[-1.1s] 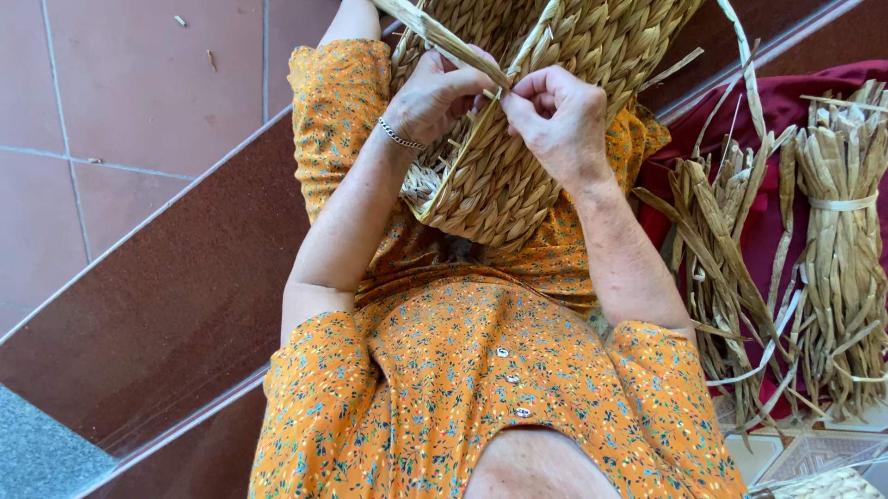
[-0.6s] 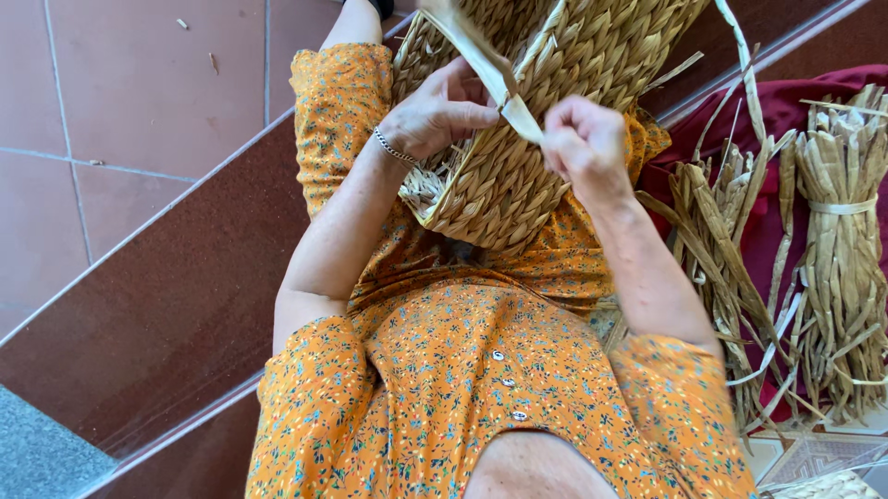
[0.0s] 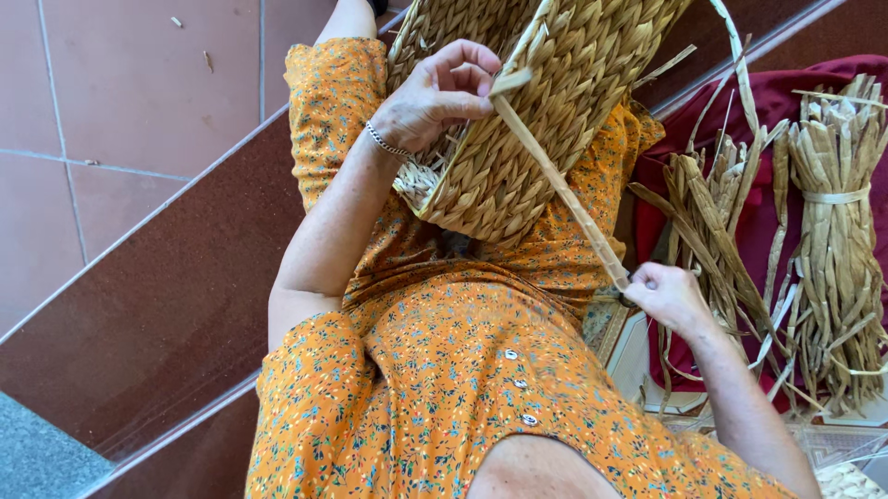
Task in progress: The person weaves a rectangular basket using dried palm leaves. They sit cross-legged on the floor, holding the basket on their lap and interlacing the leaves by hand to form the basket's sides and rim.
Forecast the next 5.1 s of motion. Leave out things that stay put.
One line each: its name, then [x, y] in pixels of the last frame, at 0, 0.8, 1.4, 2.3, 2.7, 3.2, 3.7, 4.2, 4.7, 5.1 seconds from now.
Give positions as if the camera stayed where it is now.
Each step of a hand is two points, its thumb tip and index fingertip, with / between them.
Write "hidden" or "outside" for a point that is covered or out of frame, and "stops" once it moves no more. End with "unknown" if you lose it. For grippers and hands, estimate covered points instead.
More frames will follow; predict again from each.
dried palm leaf strip: [555, 180] [563, 184] [549, 142] [532, 169] [475, 139] [400, 51] [372, 54] [389, 43] [425, 47] [455, 46]
left hand: [489, 109]/[493, 67] [480, 72]/[490, 66] [502, 93]/[498, 90] [498, 103]/[495, 89] [485, 67]/[485, 86] [353, 22]/[349, 18] [280, 9]/[268, 16] [279, 18]/[302, 27] [473, 96]/[471, 77] [484, 100]/[482, 84]
right hand: [630, 289]/[634, 288] [634, 291]/[641, 295] [579, 163]/[580, 146] [535, 185]/[530, 209] [518, 87]/[508, 65] [502, 77]/[507, 70] [503, 126]/[491, 105] [511, 123]/[494, 104] [510, 121]/[496, 102] [487, 112]/[501, 99]

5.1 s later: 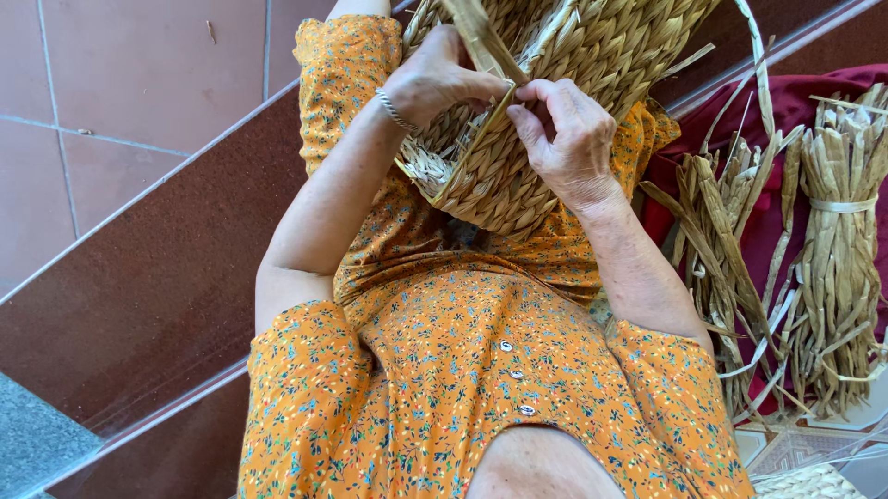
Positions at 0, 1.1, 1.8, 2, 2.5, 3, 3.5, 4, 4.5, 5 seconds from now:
dried palm leaf strip: [479, 33] [492, 75] [562, 194] [569, 168] [583, 202] [521, 127] [530, 163] [492, 153] [423, 51] hidden
left hand: [504, 92]/[502, 75] [501, 99]/[510, 81] [505, 105]/[499, 98] [506, 103]/[496, 106] [507, 105]/[504, 79] [506, 107]/[492, 107] [511, 108]/[496, 109] [497, 89]/[488, 101] [359, 9]/[364, 16] unknown
right hand: [508, 106]/[524, 93] [548, 166]/[556, 171] [616, 291]/[621, 279] [583, 199]/[572, 175] [622, 276]/[623, 281] [520, 156]/[543, 166] [529, 174]/[536, 195] [522, 159]/[514, 164] [509, 108]/[531, 49] [527, 122]/[509, 100]

